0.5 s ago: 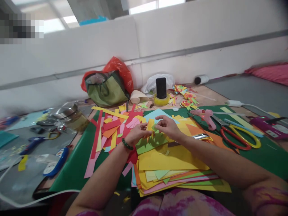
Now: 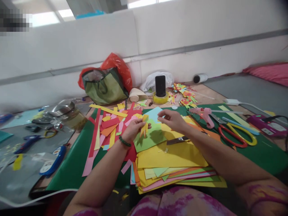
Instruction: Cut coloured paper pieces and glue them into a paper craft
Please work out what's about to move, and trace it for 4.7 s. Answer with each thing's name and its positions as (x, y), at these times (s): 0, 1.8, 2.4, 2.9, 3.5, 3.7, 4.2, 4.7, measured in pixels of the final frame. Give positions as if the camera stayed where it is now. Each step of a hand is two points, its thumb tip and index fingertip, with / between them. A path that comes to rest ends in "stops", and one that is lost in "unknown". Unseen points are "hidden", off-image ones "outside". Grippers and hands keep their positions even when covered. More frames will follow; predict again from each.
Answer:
yellow fringed paper piece: (144, 127) (124, 116) (122, 128) (121, 136) stops
small green paper cutout: (161, 118) (142, 104) stops
left hand: (149, 123)/(146, 124) (122, 111)/(120, 112) (123, 126)/(124, 120) (121, 135)/(122, 129) (119, 132)/(120, 127) (121, 129)/(120, 127) (129, 123)/(130, 123) (129, 121)/(130, 122)

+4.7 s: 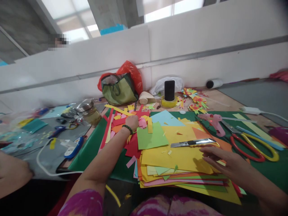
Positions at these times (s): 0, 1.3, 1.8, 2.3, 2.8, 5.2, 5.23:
left hand: (137, 121)/(138, 122) (160, 125)/(156, 128) (160, 126)/(155, 128) (159, 125)/(155, 129) (159, 125)/(155, 129) (162, 125)/(160, 127) (162, 125)/(161, 128)
right hand: (203, 157)/(198, 152) (178, 131)/(178, 134) (169, 132)/(168, 134) unknown

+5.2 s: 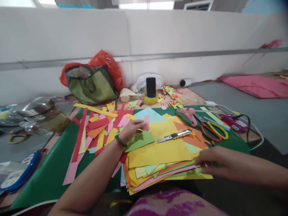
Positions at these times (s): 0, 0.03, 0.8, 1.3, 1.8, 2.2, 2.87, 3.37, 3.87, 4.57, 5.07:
pink hot glue gun: (189, 114) (189, 114) (189, 114) (183, 117) (176, 119) (170, 122) (168, 122) (167, 122) (166, 122) (168, 122) (178, 110)
small pink paper piece: (146, 123) (147, 123) (151, 130) (155, 130) (153, 131) stops
left hand: (148, 123)/(146, 126) (148, 124)/(146, 126) (147, 132)/(148, 131) (152, 132)/(154, 134) stops
right hand: (201, 171)/(199, 174) (194, 163)/(192, 165) (172, 126)/(174, 129) unknown

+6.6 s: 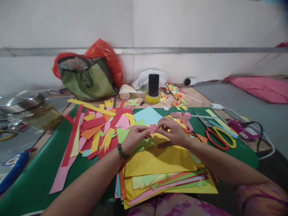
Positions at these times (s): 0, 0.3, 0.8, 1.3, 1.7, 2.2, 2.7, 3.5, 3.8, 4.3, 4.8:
small pink paper piece: (153, 128) (155, 130) (156, 131) (155, 133) (156, 133) (155, 130) (147, 118) stops
small pink paper piece: hidden hidden hidden hidden hidden hidden hidden hidden (136, 127) (139, 127) (142, 127)
short yellow paper strip: (132, 121) (132, 121) (132, 121) (132, 121) (132, 121) (132, 121) (132, 121) (132, 121) (130, 120) (131, 125) (131, 130)
left hand: (155, 130)/(154, 133) (155, 131)/(156, 133) (154, 133)/(157, 136) (156, 135)/(157, 139) (158, 134)/(157, 136) (143, 122)/(144, 123) (127, 121)/(127, 122) (116, 122)/(119, 120) (134, 122)/(135, 126) (137, 126)/(135, 132) (148, 133)/(143, 134)
right hand: (155, 129)/(156, 131) (154, 130)/(159, 130) (153, 131)/(158, 126) (155, 133)/(156, 125) (155, 132)/(157, 124) (155, 128)/(156, 120) (145, 117)/(145, 112) (146, 109)/(145, 108) (143, 126)/(135, 116) (151, 117)/(147, 117) (145, 130)/(142, 123)

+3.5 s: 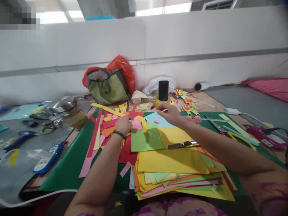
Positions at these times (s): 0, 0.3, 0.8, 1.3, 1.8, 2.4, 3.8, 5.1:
pink hot glue gun: (194, 119) (194, 119) (194, 119) (194, 119) (194, 119) (194, 119) (207, 112) hidden
small pink paper piece: hidden (147, 127) (150, 127) (154, 127) (148, 126) (158, 126) (159, 139) (159, 140)
short yellow paper strip: (144, 124) (143, 120) (143, 124) (144, 128) (144, 133) (137, 129) stops
left hand: (129, 123)/(132, 121) (146, 123)/(146, 127) (148, 127)/(146, 132) (159, 132)/(155, 133) (146, 125)/(145, 123) (146, 116)/(145, 118) (155, 139)/(152, 143) (154, 140)/(152, 143)
right hand: (157, 111)/(156, 111) (154, 126)/(147, 117) (161, 118)/(158, 118) (156, 130)/(153, 124) (163, 124)/(163, 120) (163, 125)/(161, 120) (195, 119)/(194, 118) unknown

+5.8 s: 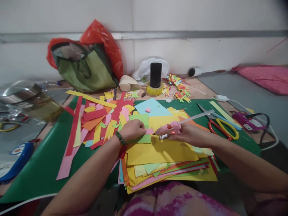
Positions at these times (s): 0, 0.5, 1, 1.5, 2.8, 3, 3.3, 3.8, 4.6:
small pink paper piece: (149, 131) (148, 115) (153, 120) (154, 119) (155, 121) (156, 121) (157, 124) (140, 110) (153, 113)
left hand: (144, 131)/(142, 134) (148, 118)/(142, 121) (153, 119)/(151, 123) (156, 122)/(155, 123) (161, 123)/(155, 126) (159, 123)/(156, 127) (160, 125)/(158, 129) (147, 114)/(142, 115) (121, 110)/(118, 112)

